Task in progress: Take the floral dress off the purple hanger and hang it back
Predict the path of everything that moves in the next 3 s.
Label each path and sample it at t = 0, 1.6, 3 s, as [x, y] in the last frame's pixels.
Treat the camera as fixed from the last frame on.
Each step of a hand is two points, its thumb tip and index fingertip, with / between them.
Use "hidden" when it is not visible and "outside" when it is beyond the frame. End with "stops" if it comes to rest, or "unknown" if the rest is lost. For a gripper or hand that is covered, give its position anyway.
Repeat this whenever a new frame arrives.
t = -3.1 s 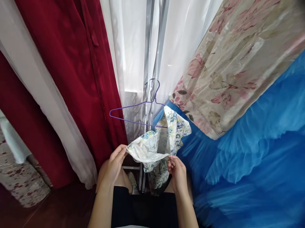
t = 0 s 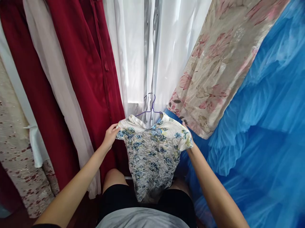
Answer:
white and blue floral dress: [152, 153] [142, 150] [146, 152]
left hand: [122, 127]/[121, 124] [130, 158]/[138, 154] [149, 157]/[150, 154]
right hand: [177, 124]/[172, 127] [160, 172]/[157, 171] [151, 121]/[149, 124]

